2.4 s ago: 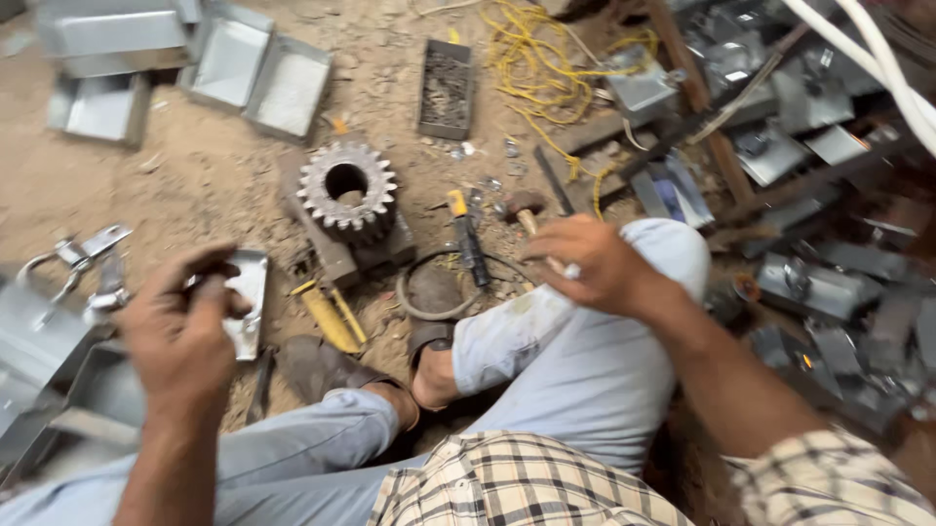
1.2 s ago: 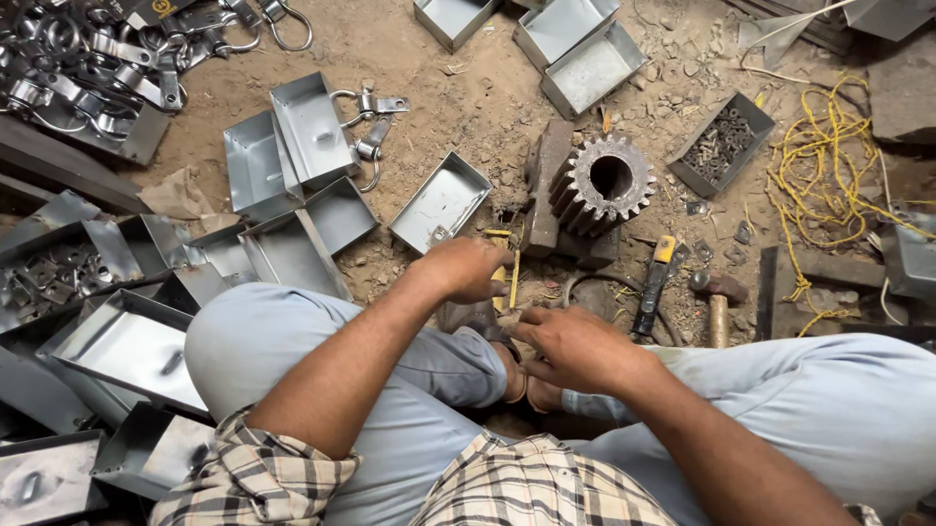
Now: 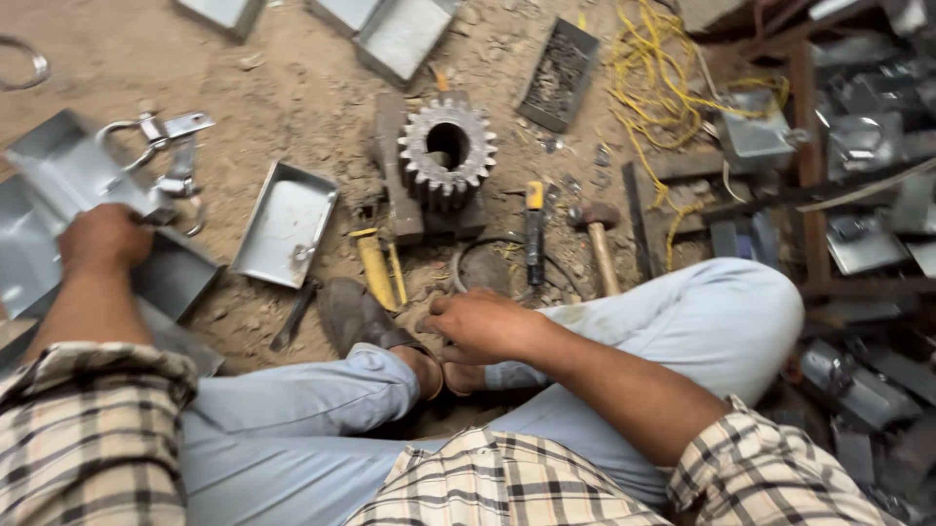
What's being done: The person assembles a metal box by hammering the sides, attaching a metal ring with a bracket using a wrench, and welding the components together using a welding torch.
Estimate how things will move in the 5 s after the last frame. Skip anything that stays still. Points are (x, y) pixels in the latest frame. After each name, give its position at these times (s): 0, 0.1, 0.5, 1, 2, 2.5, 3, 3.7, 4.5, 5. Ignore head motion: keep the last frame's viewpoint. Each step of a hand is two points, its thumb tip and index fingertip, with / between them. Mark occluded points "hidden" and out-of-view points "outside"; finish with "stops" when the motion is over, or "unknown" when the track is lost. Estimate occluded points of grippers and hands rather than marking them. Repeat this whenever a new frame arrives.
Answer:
wooden-handled hammer: (600, 241) (600, 241) (600, 241) (600, 241) (600, 241) (586, 237) (584, 240) (612, 179) (566, 176) (576, 165)
deep sheet-metal box: (80, 175) (84, 172) (92, 176) (38, 175) (419, 136) (454, 126) (452, 127) (457, 112) (458, 127) (457, 124)
left hand: (152, 232)/(141, 221) (152, 231)/(138, 220) (156, 225)/(155, 213) outside (338, 106)/(373, 103) (497, 56)/(484, 59) (490, 72)/(470, 72) (447, 34)/(414, 6) (460, 89)/(453, 72) (459, 84)/(449, 66)
right hand: (444, 353)/(427, 328) (448, 354)/(428, 330) (455, 352)/(432, 327) (464, 347)/(445, 315) (598, 227)/(593, 199) (577, 233)/(591, 222) (584, 262)/(598, 235) (610, 190)/(603, 201) (575, 156)/(550, 187) (594, 154)/(565, 197)

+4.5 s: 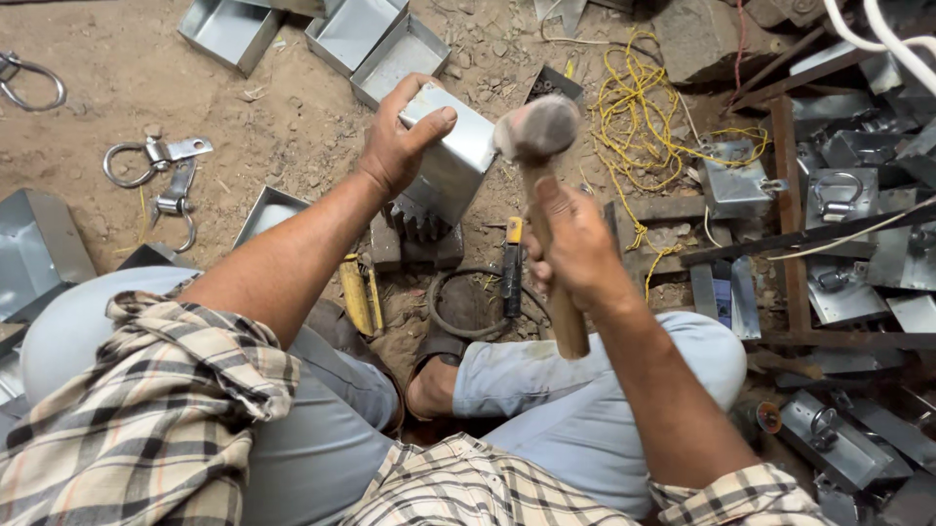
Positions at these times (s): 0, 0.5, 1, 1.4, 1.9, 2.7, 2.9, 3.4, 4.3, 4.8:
wooden-handled hammer: (544, 197) (549, 187) (560, 180) (583, 168) (554, 165) (529, 161) (508, 180) (514, 180) (538, 148) (518, 168)
deep sheet-metal box: (448, 150) (446, 148) (447, 146) (450, 145) (422, 148) stops
left hand: (449, 117)/(445, 102) (448, 112)/(441, 97) (450, 110)/(443, 94) (439, 98)/(435, 91) (428, 98)/(433, 73) (431, 100)/(436, 87) (432, 101)/(435, 88) (431, 101)/(435, 84) (424, 100)/(432, 83) (422, 99)/(433, 81)
right hand: (548, 177)/(528, 207) (563, 175)/(540, 214) (574, 181)/(537, 223) (599, 162)/(554, 205) (558, 181)/(529, 197) (529, 158)/(517, 197) (509, 160)/(502, 197) (504, 170)/(502, 206) (536, 139)/(520, 180) (521, 153)/(508, 195)

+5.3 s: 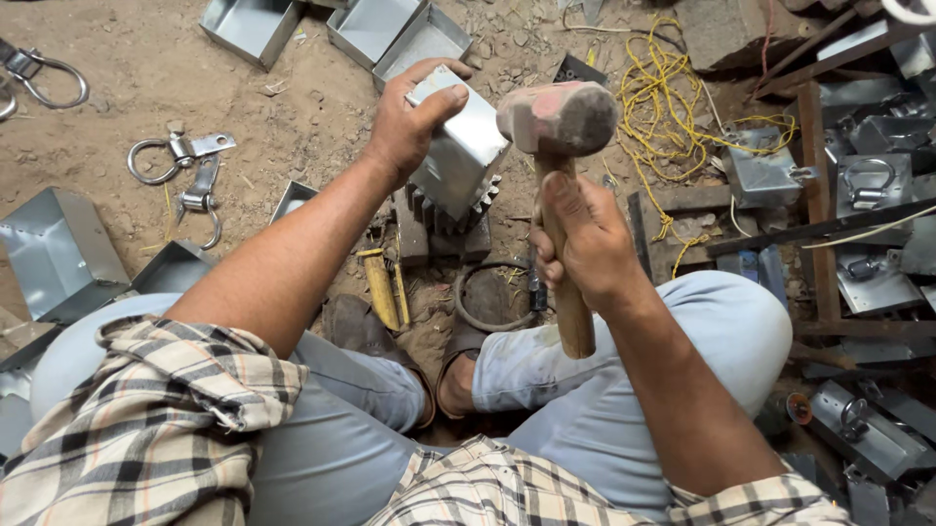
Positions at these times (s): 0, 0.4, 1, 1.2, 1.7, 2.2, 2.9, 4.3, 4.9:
wooden-handled hammer: (559, 183) (545, 198) (592, 203) (592, 199) (580, 204) (583, 195) (555, 167) (560, 157) (578, 152)
deep sheet-metal box: (455, 140) (452, 136) (463, 111) (462, 106) (430, 100) (467, 114) stops
left hand: (462, 95)/(468, 77) (462, 92)/(469, 77) (462, 130)/(422, 64) (468, 165)/(430, 111) (433, 140)/(435, 129) (458, 160)/(464, 151) (476, 167)/(473, 163) (485, 167)/(478, 169) (488, 168)/(483, 170)
right hand: (554, 179)/(537, 218) (540, 192)/(529, 224) (600, 181)/(575, 219) (598, 179)/(574, 215) (584, 185)/(564, 220) (592, 176)/(565, 214) (548, 164)/(542, 202) (552, 153)/(557, 193) (574, 142)/(570, 190)

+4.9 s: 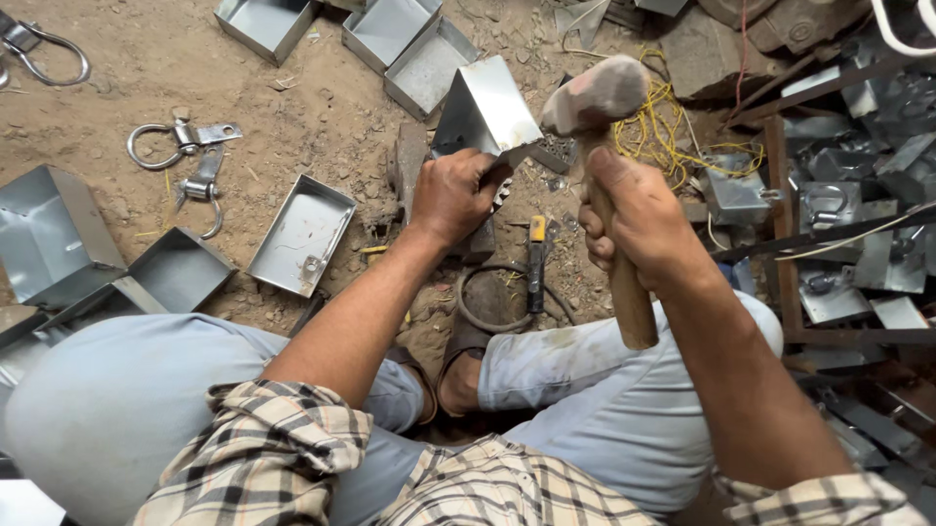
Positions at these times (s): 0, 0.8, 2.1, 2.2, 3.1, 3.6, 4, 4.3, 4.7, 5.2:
wooden-handled hammer: (603, 164) (567, 178) (548, 181) (551, 177) (565, 167) (573, 165) (587, 170) (612, 144) (598, 163) (593, 228)
left hand: (501, 175)/(496, 177) (505, 175)/(498, 173) (503, 169)/(491, 172) (501, 169)/(492, 171) (497, 169)/(491, 172) (499, 171)/(491, 171) (499, 169)/(491, 172) (499, 170)/(488, 174) (499, 169)/(487, 171) (489, 175)/(483, 163)
right hand: (601, 154)/(591, 199) (561, 168)/(561, 206) (544, 169)/(547, 208) (545, 177)/(548, 215) (561, 169)/(559, 207) (567, 159)/(570, 198) (579, 160)/(577, 198) (610, 136)/(596, 182) (601, 146)/(580, 190) (598, 204)/(579, 240)

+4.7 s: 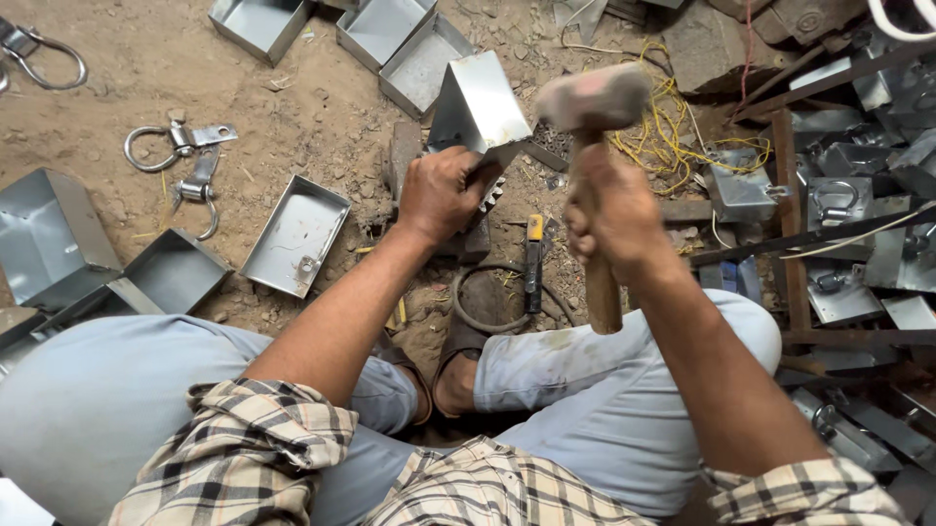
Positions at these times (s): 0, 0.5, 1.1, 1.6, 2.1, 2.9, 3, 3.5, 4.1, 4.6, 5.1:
wooden-handled hammer: (592, 164) (591, 228) (593, 233) (581, 241) (567, 244) (549, 212) (544, 217) (550, 209) (552, 193) (556, 183) (548, 190)
deep sheet-metal box: (477, 115) (477, 116) (447, 155) (447, 153) (432, 140) stops
left hand: (495, 170)/(483, 171) (485, 176)/(478, 164) (439, 129)/(444, 139) (430, 126)/(406, 163) (468, 111)/(442, 139) (470, 115)/(450, 129) (472, 115)/(453, 128) (469, 115)/(445, 135) (468, 113)/(448, 127) (466, 115)/(444, 135) (469, 115)/(445, 138)
right hand: (594, 146)/(575, 191) (594, 204)/(576, 241) (596, 210)/(578, 245) (583, 218)/(565, 255) (579, 227)/(552, 262) (559, 193)/(535, 234) (552, 194)/(531, 235) (562, 185)/(535, 227) (562, 169)/(540, 209) (560, 170)/(537, 206) (553, 169)/(535, 208)

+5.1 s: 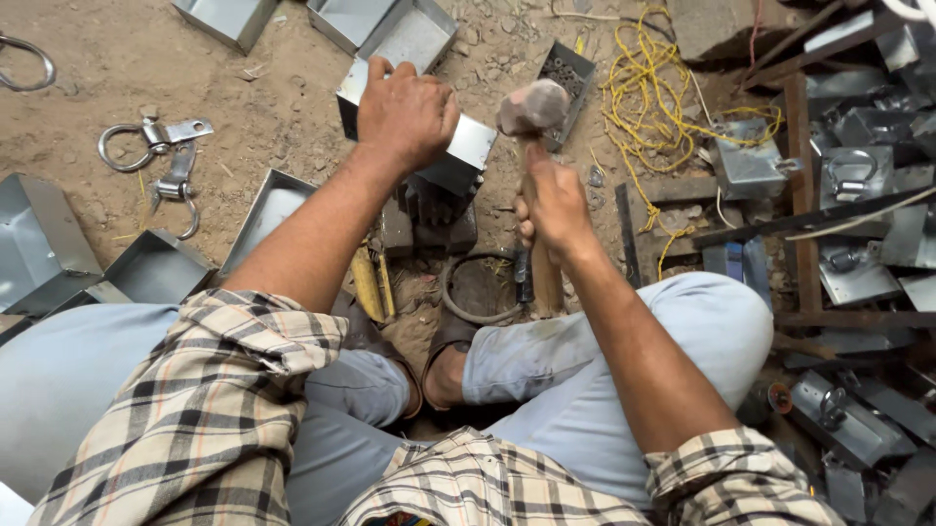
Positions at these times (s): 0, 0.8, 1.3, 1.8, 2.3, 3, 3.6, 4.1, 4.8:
wooden-handled hammer: (537, 168) (562, 188) (561, 184) (557, 184) (546, 196) (546, 190) (541, 176) (524, 170) (554, 181)
deep sheet-metal box: (417, 126) (411, 126) (399, 142) (402, 131) (396, 150) (411, 144) (413, 143) (410, 146) (415, 152)
left hand: (456, 93)/(434, 118) (428, 118)/(445, 103) (420, 112)/(447, 106) (396, 182)/(408, 172) (427, 127)/(434, 115) (452, 116)/(431, 128) (451, 114)/(430, 132) (452, 119)/(424, 145) (450, 176)/(456, 132)
right hand: (540, 146)/(524, 188) (580, 166)/(550, 201) (578, 161)/(539, 201) (579, 159)/(539, 198) (565, 171)/(531, 211) (560, 180)/(530, 223) (551, 162)/(526, 209) (531, 152)/(514, 193) (570, 155)/(539, 201)

